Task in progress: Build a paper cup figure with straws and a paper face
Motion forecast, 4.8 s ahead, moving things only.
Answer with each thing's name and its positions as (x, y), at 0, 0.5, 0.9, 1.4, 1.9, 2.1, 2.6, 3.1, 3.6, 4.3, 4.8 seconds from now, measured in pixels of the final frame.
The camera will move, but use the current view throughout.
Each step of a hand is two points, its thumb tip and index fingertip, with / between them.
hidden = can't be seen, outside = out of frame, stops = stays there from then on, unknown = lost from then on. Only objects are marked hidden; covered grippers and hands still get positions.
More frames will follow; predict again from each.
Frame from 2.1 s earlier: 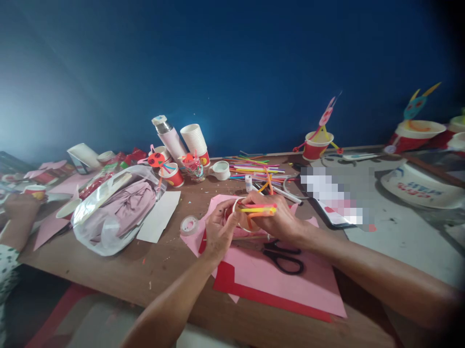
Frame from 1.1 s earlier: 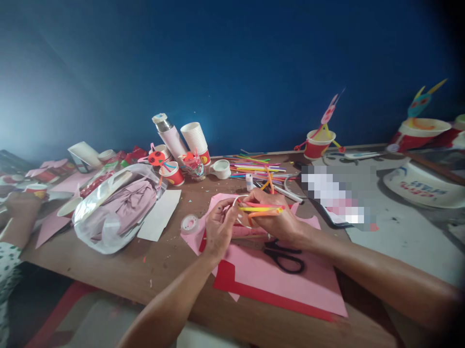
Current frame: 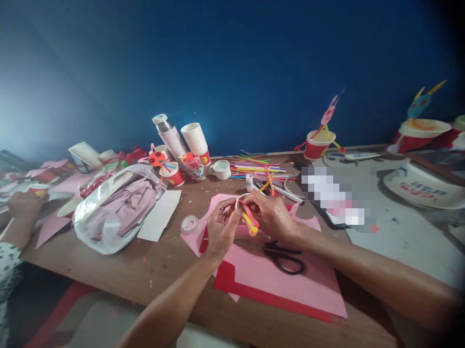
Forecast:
bundle of yellow, orange and pink straws: (249, 220) (258, 231) (256, 237) (259, 233) (276, 242) (272, 242) (269, 240) (273, 240) (272, 241) (263, 239) (263, 238)
right hand: (249, 206)/(246, 207) (242, 216)/(245, 216) (241, 221)/(243, 218) (248, 204)/(239, 205) (243, 214)/(243, 221) (242, 213)/(240, 219) (242, 214)/(244, 224) (243, 211)/(247, 222) (244, 210)/(246, 218) (246, 207)/(244, 214) (246, 205)/(248, 215)

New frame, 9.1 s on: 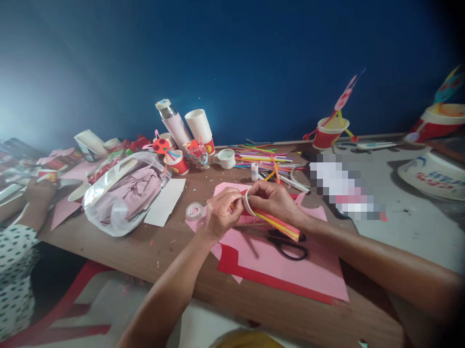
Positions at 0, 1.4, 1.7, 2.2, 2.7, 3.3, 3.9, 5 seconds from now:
red paper cup: (249, 206) (254, 214) (254, 216) (258, 219) (258, 218) (256, 218) (257, 219) (245, 196)
bundle of yellow, orange and pink straws: (275, 224) (271, 217) (274, 221) (288, 213) (288, 209) (283, 216) (267, 212) (261, 227)
right hand: (249, 199)/(249, 200) (249, 198)/(248, 203) (249, 203)/(247, 207) (256, 204)/(254, 208) (253, 203)/(253, 205) (251, 204)/(254, 210) (250, 206)/(252, 211) (260, 245)/(249, 208)

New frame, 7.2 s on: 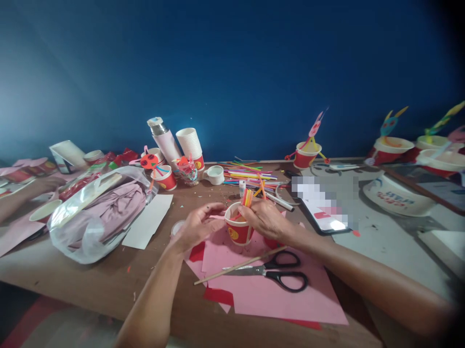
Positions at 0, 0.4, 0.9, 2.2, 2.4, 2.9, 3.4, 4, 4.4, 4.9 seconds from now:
red paper cup: (239, 225) (238, 226) (236, 226) (223, 213) (220, 217) (216, 218) (226, 231) (233, 236) (233, 231) (239, 231)
bundle of yellow, orange and pink straws: (247, 199) (244, 203) (239, 208) (217, 214) (216, 216) (208, 206) (225, 209) (231, 210) (231, 213) (236, 214)
left hand: (227, 222)/(226, 208) (225, 227)/(224, 226) (220, 230)/(216, 229) (222, 230)/(211, 193) (226, 235)/(220, 197) (220, 227)/(210, 194) (231, 234)/(224, 199) (237, 239)/(233, 209) (238, 240)/(233, 203) (246, 250)/(236, 206)
right hand: (243, 206)/(245, 221) (239, 211)/(242, 218) (236, 215)/(237, 221) (242, 207)/(234, 207) (240, 211)/(237, 215) (245, 200)/(242, 204) (238, 207)/(232, 204) (235, 212)/(228, 217) (234, 215)/(225, 209) (237, 206)/(233, 213)

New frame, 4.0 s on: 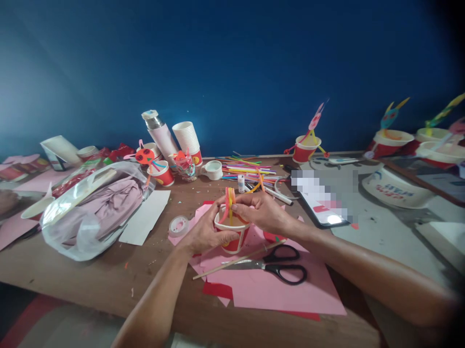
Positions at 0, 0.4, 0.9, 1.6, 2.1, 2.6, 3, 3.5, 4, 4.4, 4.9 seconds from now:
red paper cup: (232, 230) (231, 226) (238, 225) (222, 214) (222, 218) (224, 216) (229, 206) (236, 208) (236, 209) (235, 202) (234, 204)
bundle of yellow, orange and pink straws: (230, 204) (229, 207) (234, 208) (216, 204) (220, 203) (219, 200) (223, 197) (226, 206) (224, 201) (229, 192) (225, 196)
left hand: (236, 233)/(232, 204) (237, 234)/(232, 198) (245, 244)/(234, 201) (230, 230)/(218, 188) (228, 231)/(220, 192) (229, 229)/(217, 188) (223, 225)/(216, 187) (216, 223)/(228, 220) (217, 220)/(224, 222) (220, 213)/(220, 194) (223, 214)/(219, 216)
right hand: (234, 205)/(226, 211) (233, 209)/(223, 203) (236, 199)/(232, 207) (250, 209)/(240, 208) (245, 212)/(243, 222) (242, 224)/(235, 206) (236, 220)/(229, 193) (246, 219)/(233, 191) (247, 221)/(232, 195) (243, 210)/(236, 190) (239, 213)/(235, 192)

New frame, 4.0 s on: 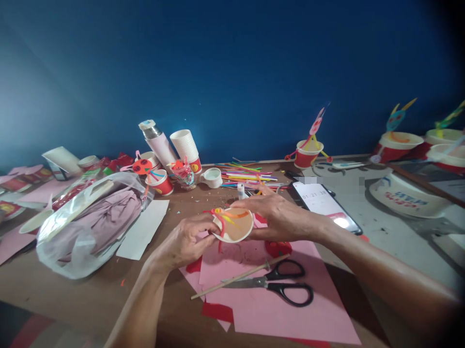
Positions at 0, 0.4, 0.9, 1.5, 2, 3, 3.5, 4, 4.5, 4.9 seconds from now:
red paper cup: (235, 225) (234, 216) (233, 217) (231, 218) (226, 230) (219, 240) (213, 239) (205, 239) (209, 241) (210, 246)
bundle of yellow, orange and pink straws: (222, 216) (227, 205) (223, 209) (220, 213) (221, 207) (215, 218) (206, 215) (197, 215) (207, 224) (208, 224)
left hand: (215, 235)/(223, 238) (218, 228)/(218, 206) (221, 228)/(217, 230) (215, 228)/(217, 229) (198, 208)/(205, 210) (216, 208)/(217, 205) (204, 204)/(205, 204) (194, 205)/(196, 204) (204, 216)/(209, 215) (208, 215)/(212, 215)
right hand: (246, 238)/(230, 209) (243, 225)/(235, 203) (238, 228)/(234, 203) (235, 230)/(234, 209) (234, 232)/(226, 207) (223, 244)/(226, 214) (224, 236)/(227, 202) (231, 222)/(233, 230) (229, 247)/(233, 254) (232, 247)/(231, 255)

